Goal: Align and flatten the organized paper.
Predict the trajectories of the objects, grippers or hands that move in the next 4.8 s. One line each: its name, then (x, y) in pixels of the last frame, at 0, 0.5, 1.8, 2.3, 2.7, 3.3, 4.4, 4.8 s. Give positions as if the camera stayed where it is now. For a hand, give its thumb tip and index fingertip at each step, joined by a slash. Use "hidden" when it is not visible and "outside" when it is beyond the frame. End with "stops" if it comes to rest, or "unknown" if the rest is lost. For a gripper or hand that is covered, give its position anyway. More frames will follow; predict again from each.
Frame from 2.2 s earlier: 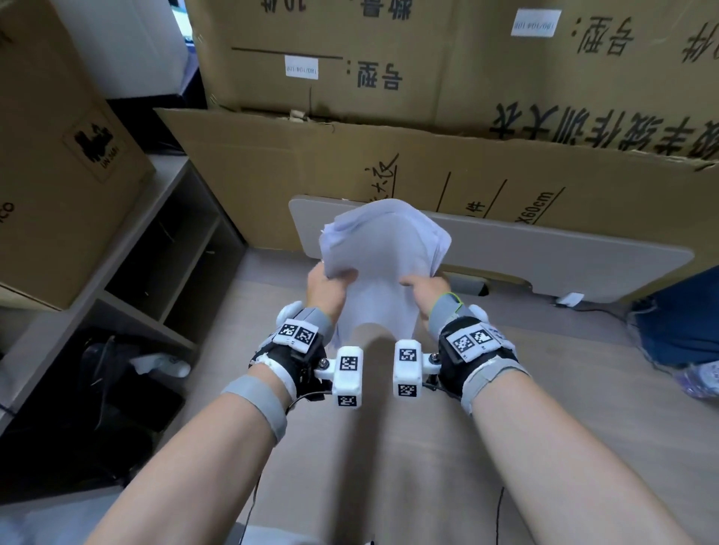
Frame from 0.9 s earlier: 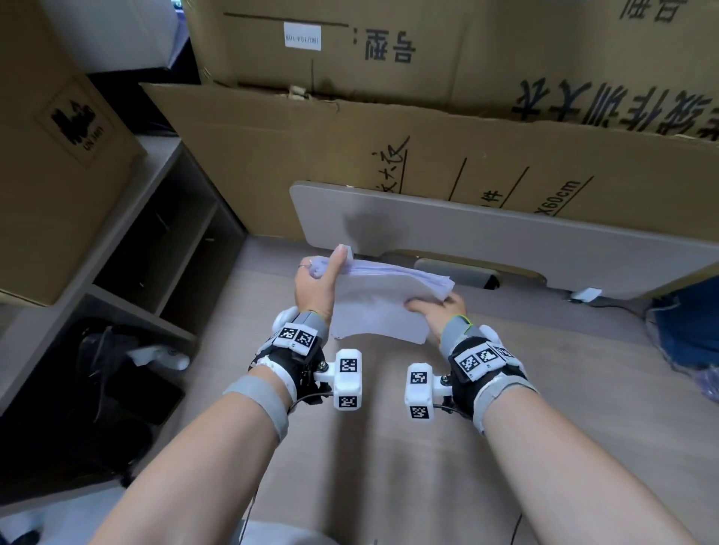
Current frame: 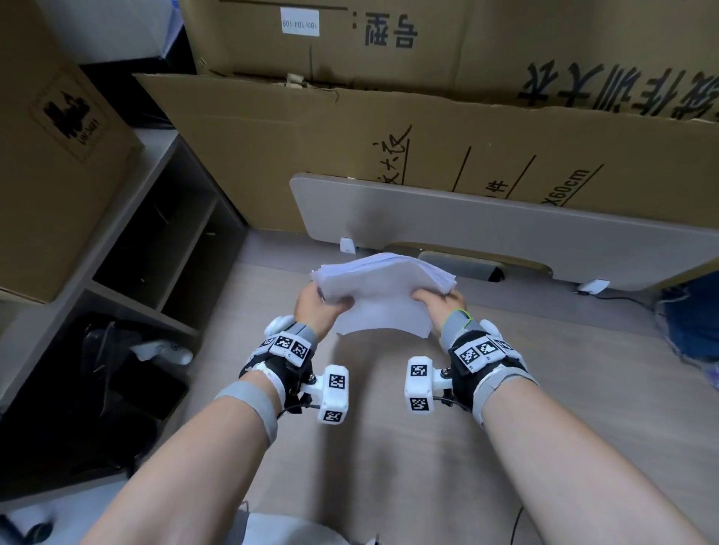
stack of white paper: (383, 293) (385, 290) (403, 306) (407, 322) (403, 337) (416, 309) (454, 342) (458, 342)
left hand: (354, 302)/(341, 284) (347, 302)/(346, 295) (357, 325)/(357, 319) (363, 334)/(360, 327) (356, 342)/(356, 332) (369, 296)/(370, 299) (401, 333)/(396, 314) (411, 337)/(401, 326)
right hand: (412, 294)/(418, 294) (414, 313)/(421, 308) (455, 322)/(461, 313) (454, 334)/(451, 326) (468, 330)/(453, 323) (462, 307)/(492, 273) (539, 337)/(545, 329) (532, 342)/(535, 335)

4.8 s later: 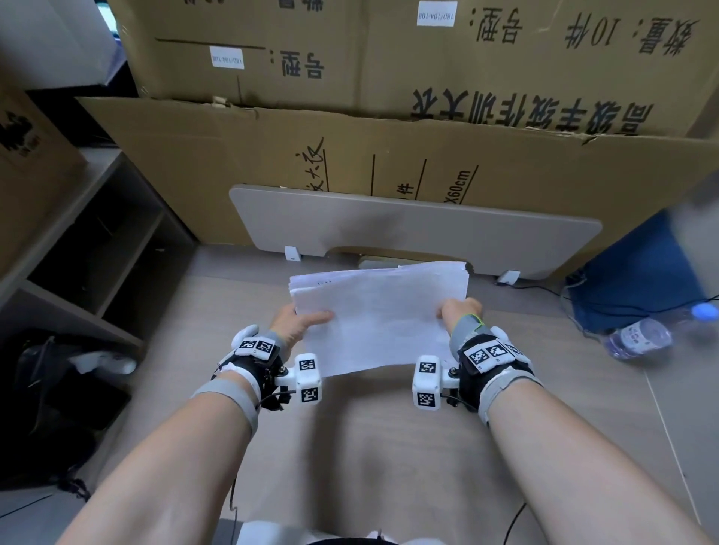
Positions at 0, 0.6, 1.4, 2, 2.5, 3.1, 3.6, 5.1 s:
stack of white paper: (379, 318) (361, 403) (353, 389) (359, 279) (355, 330) (351, 331) (346, 317) (347, 349)
left hand: (336, 316)/(330, 309) (315, 402)/(302, 402) (303, 396)/(295, 384) (315, 300)/(307, 298) (296, 326)/(297, 322) (296, 328)/(294, 316) (288, 313)/(286, 300) (322, 334)/(311, 335)
right hand: (441, 313)/(444, 308) (415, 393)/(419, 393) (398, 397)/(401, 391) (405, 307)/(413, 297) (418, 328)/(422, 322) (399, 331)/(405, 327) (394, 315)/(402, 308) (374, 301)/(419, 281)

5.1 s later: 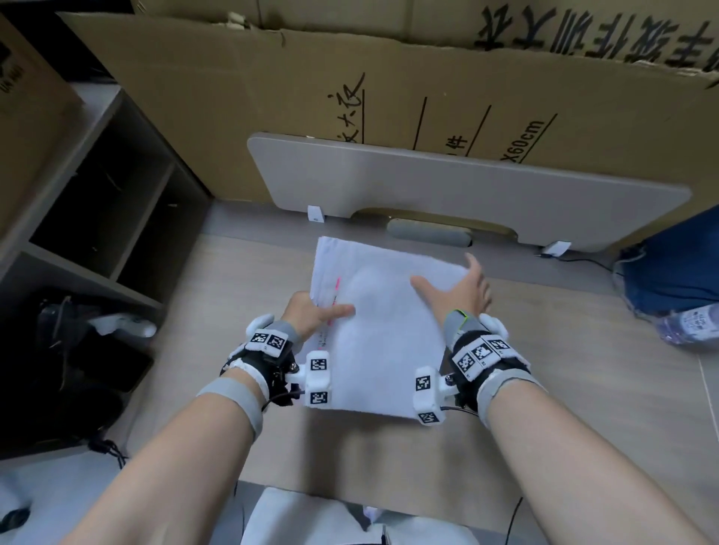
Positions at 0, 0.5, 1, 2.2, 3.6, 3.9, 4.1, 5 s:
stack of white paper: (381, 328) (370, 327) (382, 282) (376, 384) (386, 305) (390, 289) (386, 289) (397, 324)
left hand: (354, 312)/(340, 310) (349, 308)/(340, 298) (337, 287)/(334, 268) (355, 378)/(341, 385) (349, 318)/(347, 312) (349, 298)/(346, 290) (344, 304)/(343, 293) (377, 318)/(371, 320)
right hand: (413, 278)/(464, 256) (392, 322)/(399, 321) (414, 308)/(415, 297) (399, 373)/(409, 371) (413, 323)/(418, 312) (418, 306)/(423, 298) (421, 309)/(423, 301) (420, 334)/(430, 334)

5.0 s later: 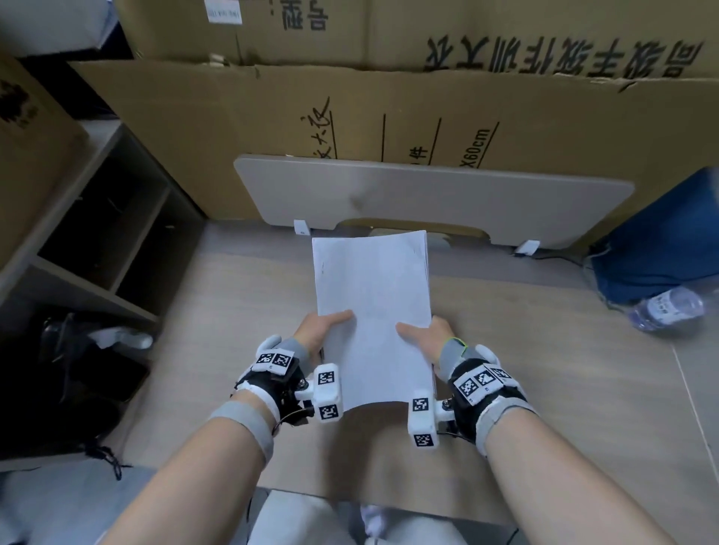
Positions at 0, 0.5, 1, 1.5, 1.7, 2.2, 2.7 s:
stack of white paper: (373, 318) (379, 334) (418, 359) (487, 338) (501, 328) (519, 327) (563, 336)
left hand: (353, 312)/(350, 316) (359, 312)/(347, 321) (399, 333)/(392, 337) (466, 318)/(453, 324) (476, 314)/(465, 319) (484, 305)/(473, 313) (526, 323)/(525, 326)
right hand: (392, 324)/(406, 327) (406, 319)/(407, 331) (491, 285)/(478, 312) (529, 310)/(520, 316) (551, 305)/(542, 309) (563, 315)/(560, 319) (597, 332)/(595, 339)

